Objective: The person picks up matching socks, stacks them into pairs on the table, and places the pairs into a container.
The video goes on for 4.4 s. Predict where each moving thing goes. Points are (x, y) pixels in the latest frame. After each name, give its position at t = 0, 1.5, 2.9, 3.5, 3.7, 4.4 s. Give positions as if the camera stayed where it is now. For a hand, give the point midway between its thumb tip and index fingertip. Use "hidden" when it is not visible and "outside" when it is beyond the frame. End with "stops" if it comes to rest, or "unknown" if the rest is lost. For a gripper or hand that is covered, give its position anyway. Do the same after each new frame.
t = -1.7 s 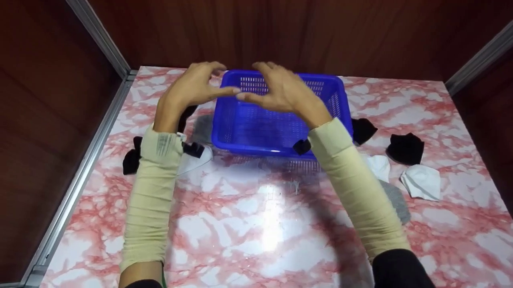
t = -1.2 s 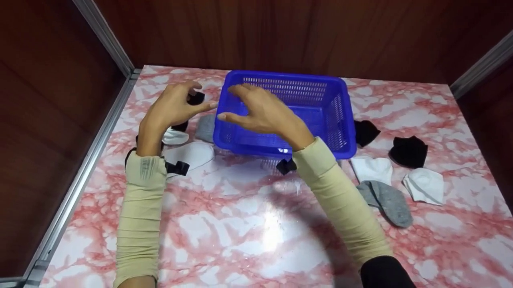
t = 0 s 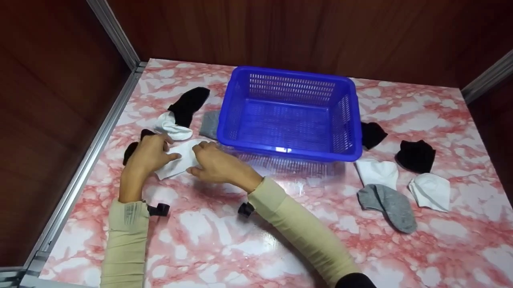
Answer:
white ankle sock: (181, 158) (218, 169) (283, 191) (287, 193) (287, 193) (287, 188)
left hand: (181, 148) (216, 164) (262, 175) (266, 179) (273, 190) (271, 183)
right hand: (197, 159) (234, 171) (315, 192) (316, 187) (309, 197) (311, 194)

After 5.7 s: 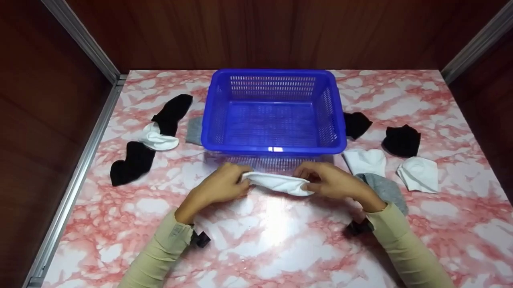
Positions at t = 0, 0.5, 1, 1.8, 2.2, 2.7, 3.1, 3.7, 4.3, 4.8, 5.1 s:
white ankle sock: (365, 162) (365, 162) (365, 162) (365, 162) (365, 162) (365, 162) (365, 162) (365, 162) (365, 162) (353, 159) (355, 157)
left hand: (255, 180) (257, 174) (257, 182) (261, 182) (260, 182) (264, 177) (259, 158) (235, 111) (223, 93) (221, 96) (218, 99)
right hand: (303, 180) (304, 178) (304, 180) (305, 182) (305, 182) (309, 184) (326, 172) (371, 143) (370, 157) (363, 160) (363, 153)

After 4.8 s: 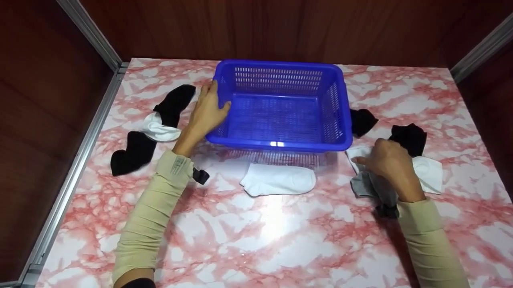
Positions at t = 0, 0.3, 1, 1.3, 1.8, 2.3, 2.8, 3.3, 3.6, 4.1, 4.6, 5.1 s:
white ankle sock: (360, 157) (362, 155) (368, 150) (369, 148) (374, 144) (355, 155) (313, 184) (300, 194) (300, 197) (299, 199) (296, 204) (306, 206)
left hand: (225, 88) (222, 90) (221, 90) (221, 90) (221, 90) (221, 90) (221, 88) (247, 105) (272, 142) (297, 187) (300, 186) (309, 199)
right hand: (367, 158) (368, 151) (373, 139) (375, 136) (379, 133) (360, 141) (313, 170) (302, 180) (305, 178) (317, 188) (304, 182) (315, 184)

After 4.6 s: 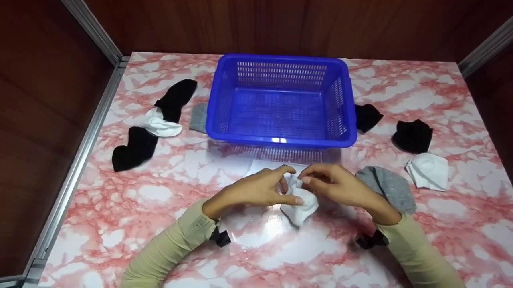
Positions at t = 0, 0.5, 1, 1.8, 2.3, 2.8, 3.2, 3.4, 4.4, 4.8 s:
white ankle sock: (300, 202) (310, 204) (290, 198) (288, 194) (289, 187) (288, 185) (289, 182) (287, 180) (283, 169) (281, 171)
left hand: (303, 183) (312, 196) (284, 191) (276, 205) (271, 185) (270, 183) (271, 181) (270, 178) (259, 160) (260, 163)
right hand: (307, 179) (318, 180) (322, 183) (308, 195) (311, 184) (316, 188) (312, 192) (314, 191) (315, 166) (311, 167)

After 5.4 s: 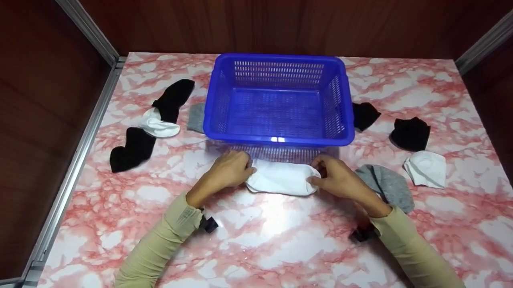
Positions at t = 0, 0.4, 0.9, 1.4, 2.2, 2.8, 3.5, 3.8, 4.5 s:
white ankle sock: (281, 181) (281, 183) (281, 184) (284, 180) (285, 179) (283, 161) (283, 116) (281, 101) (279, 98)
white ankle sock: (281, 177) (283, 178) (283, 181) (286, 177) (286, 177) (284, 159) (283, 114) (281, 99) (279, 97)
left hand: (255, 170) (260, 169) (260, 173) (268, 165) (267, 167) (263, 148) (264, 107) (262, 90) (258, 89)
right hand: (314, 172) (315, 171) (316, 176) (316, 168) (318, 170) (318, 152) (316, 106) (311, 95) (306, 95)

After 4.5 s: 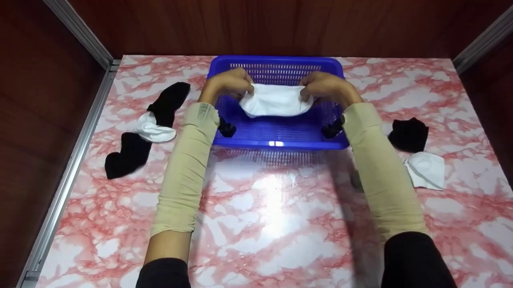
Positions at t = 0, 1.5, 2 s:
white ankle sock: (276, 102) (274, 116) (275, 116)
white ankle sock: (276, 99) (274, 115) (275, 115)
left hand: (255, 92) (252, 106) (249, 74)

